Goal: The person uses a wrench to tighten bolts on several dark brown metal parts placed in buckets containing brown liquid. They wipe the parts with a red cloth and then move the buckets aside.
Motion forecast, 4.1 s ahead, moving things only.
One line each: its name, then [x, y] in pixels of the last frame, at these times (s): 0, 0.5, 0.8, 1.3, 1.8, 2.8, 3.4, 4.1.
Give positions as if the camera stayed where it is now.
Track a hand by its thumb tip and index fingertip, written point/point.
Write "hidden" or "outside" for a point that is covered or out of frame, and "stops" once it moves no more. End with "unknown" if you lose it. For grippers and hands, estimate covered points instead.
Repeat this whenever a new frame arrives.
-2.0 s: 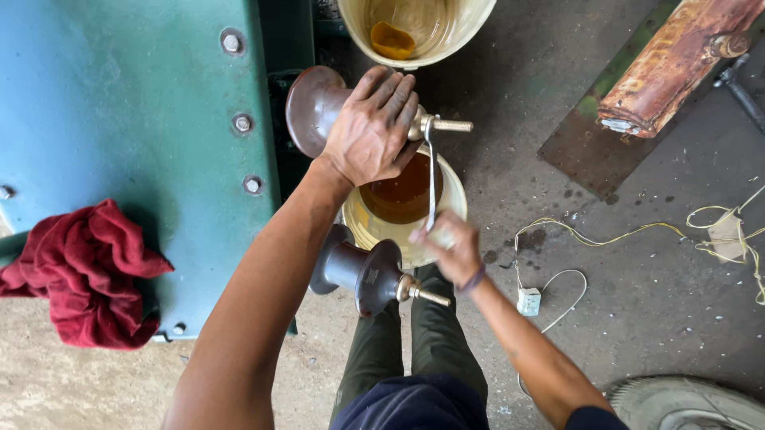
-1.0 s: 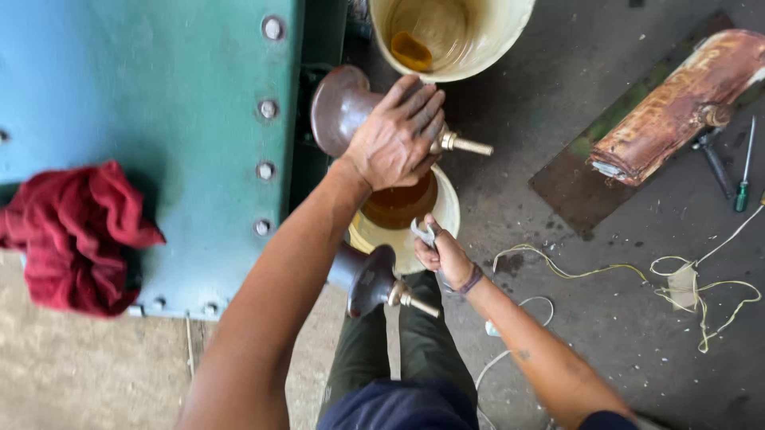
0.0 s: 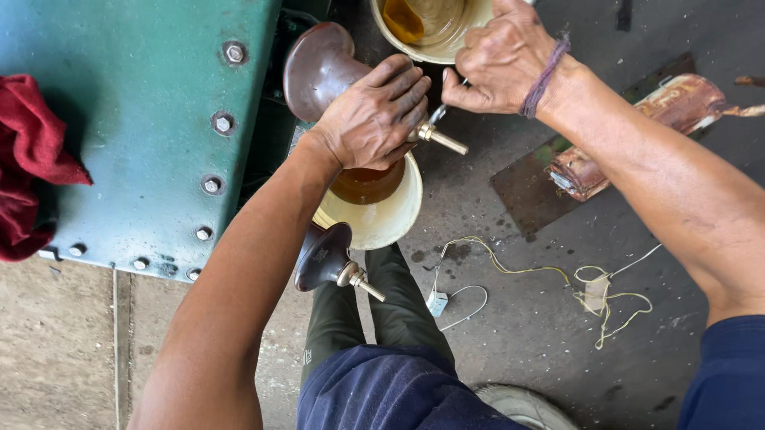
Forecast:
silver open-ended wrench: [466, 81] [464, 111] [417, 188] [461, 69] [410, 178] [425, 159] [454, 75] [462, 83]
right hand: [449, 82]/[493, 79] [436, 106]/[448, 122] [414, 165]/[403, 183] [436, 94]/[483, 92] [423, 139]/[417, 157] [437, 102]/[428, 131] [428, 82]/[470, 66] [437, 101]/[475, 93]

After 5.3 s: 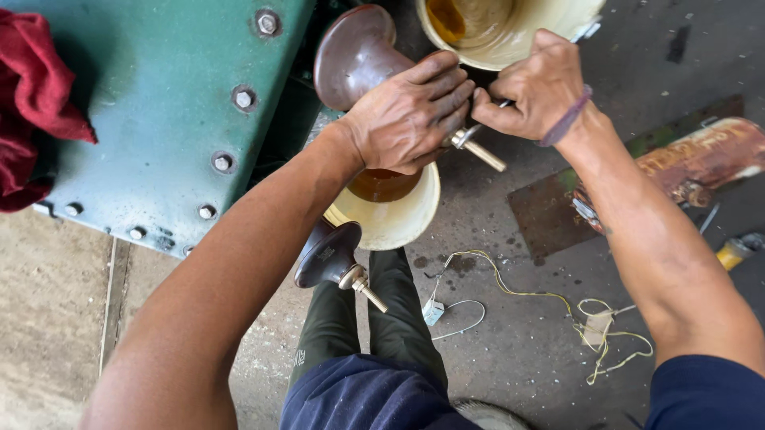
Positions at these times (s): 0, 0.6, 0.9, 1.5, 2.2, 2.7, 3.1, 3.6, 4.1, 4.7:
silver open-ended wrench: [520, 90] [649, 132] [539, 357] [618, 286] [763, 222] [712, 218] [714, 116] outside outside outside
red cloth: [30, 105] [30, 105] [44, 76] [413, 88] [376, 140] [301, 320] [68, 166] outside stops
left hand: [435, 153]/[470, 97] [420, 123]/[416, 36] [110, 59]/[33, 17] [448, 108]/[412, 63] [361, 154]/[358, 130] [278, 328]/[253, 298] [71, 177]/[57, 142] outside outside outside
right hand: [476, 95]/[513, 107] [609, 143]/[623, 147] [544, 324]/[549, 348] [617, 261]/[624, 298] [743, 199]/[750, 241] [689, 187]/[696, 214] [696, 105]/[705, 131] outside outside outside

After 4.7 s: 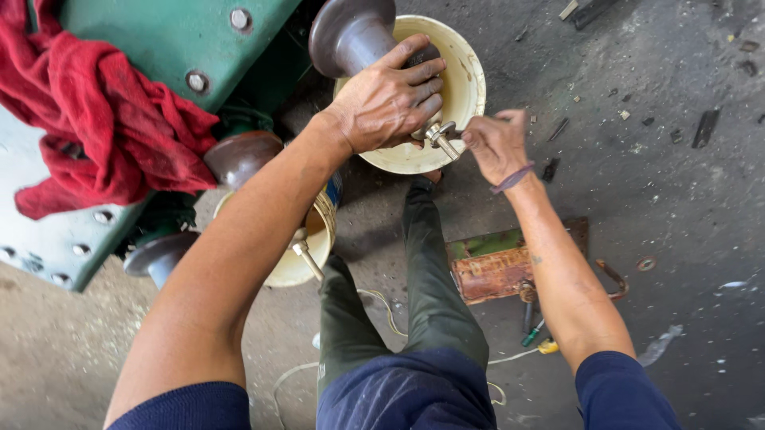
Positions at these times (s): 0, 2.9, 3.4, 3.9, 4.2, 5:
silver open-ended wrench: [476, 133] [392, 141] [417, 165] [492, 84] [487, 79] [528, 95]
left hand: [423, 120]/[427, 98] [415, 120]/[445, 83] stops
right hand: [461, 137]/[468, 145] [352, 153]/[365, 142] [381, 189]/[387, 185] [482, 47]/[507, 48] [485, 74]/[544, 90] [500, 85]/[541, 103]

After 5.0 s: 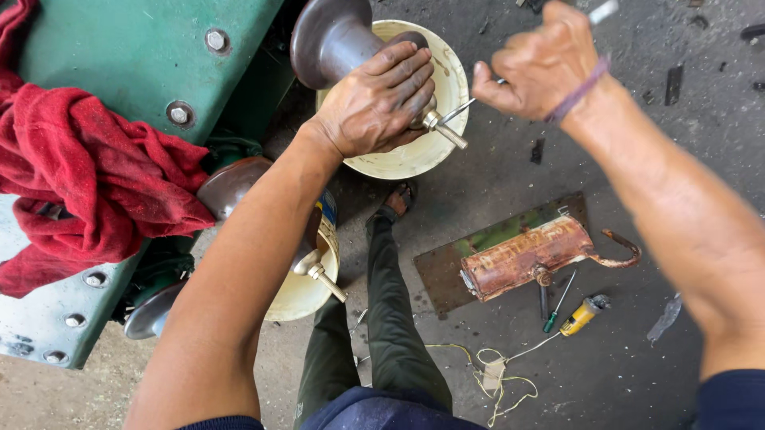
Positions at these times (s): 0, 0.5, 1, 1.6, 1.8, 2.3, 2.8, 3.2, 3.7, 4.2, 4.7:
silver open-ended wrench: [514, 74] [465, 70] [403, 169] [487, 71] [454, 86] [489, 78] [528, 99] [461, 80] [441, 124] [485, 71] [466, 80]
right hand: [484, 69]/[527, 80] [442, 70]/[496, 60] [420, 125]/[416, 130] [471, 62]/[528, 64] [441, 80]/[482, 72] [437, 72]/[475, 95] [496, 84]/[527, 114] [440, 71]/[497, 64] [450, 87]/[427, 105] [471, 61]/[511, 68] [444, 73]/[498, 64]

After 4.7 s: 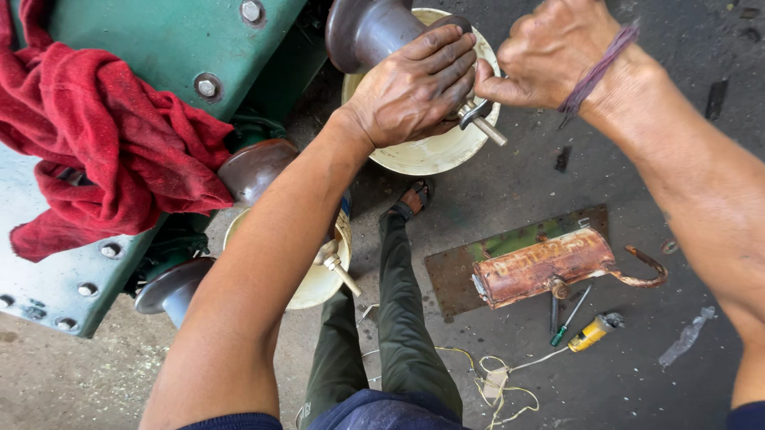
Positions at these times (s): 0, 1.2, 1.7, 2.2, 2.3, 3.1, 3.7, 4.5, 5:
silver open-ended wrench: [508, 74] [562, 53] [586, 323] [715, 188] [734, 157] [695, 158] [738, 142] [649, 150] [703, 47]
red cloth: [102, 141] [102, 141] [189, 129] [418, 52] [378, 102] [382, 66] [458, 29] [566, 30] [555, 269]
left hand: [446, 111]/[469, 65] [384, 102]/[392, 28] [242, 131]/[184, 76] [440, 76]/[370, 78] [385, 113]/[374, 114] [432, 58]/[342, 105] [388, 105]/[402, 61] [598, 101]/[519, 54] [550, 278]/[515, 227]
right hand: [485, 65]/[544, 59] [559, 69]/[601, 70] [590, 307]/[591, 330] [706, 152]/[708, 207] [733, 130]/[726, 180] [685, 134]/[707, 177] [723, 121]/[760, 161] [695, 30]/[614, 63] [625, 129]/[506, 85]

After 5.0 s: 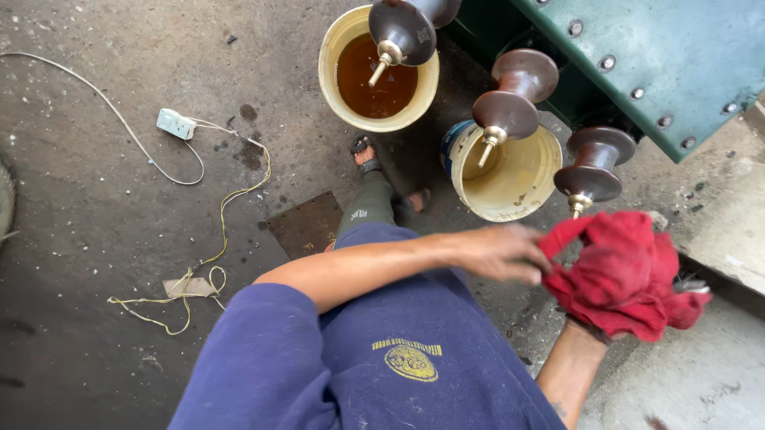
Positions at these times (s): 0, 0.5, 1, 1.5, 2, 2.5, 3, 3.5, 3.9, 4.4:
silver open-ended wrench: [684, 288] [508, 194] [360, 114] [199, 5] outside outside outside [310, 2] outside outside
red cloth: [619, 275] [516, 203] [326, 158] [155, 24] outside outside outside outside outside outside
left hand: [539, 282]/[563, 259] [507, 232]/[512, 165] [323, 147]/[333, 121] outside outside outside outside outside outside outside
right hand: [647, 281]/[641, 238] [518, 184]/[512, 152] [346, 145]/[368, 127] [148, 78]/outside outside outside outside outside outside outside

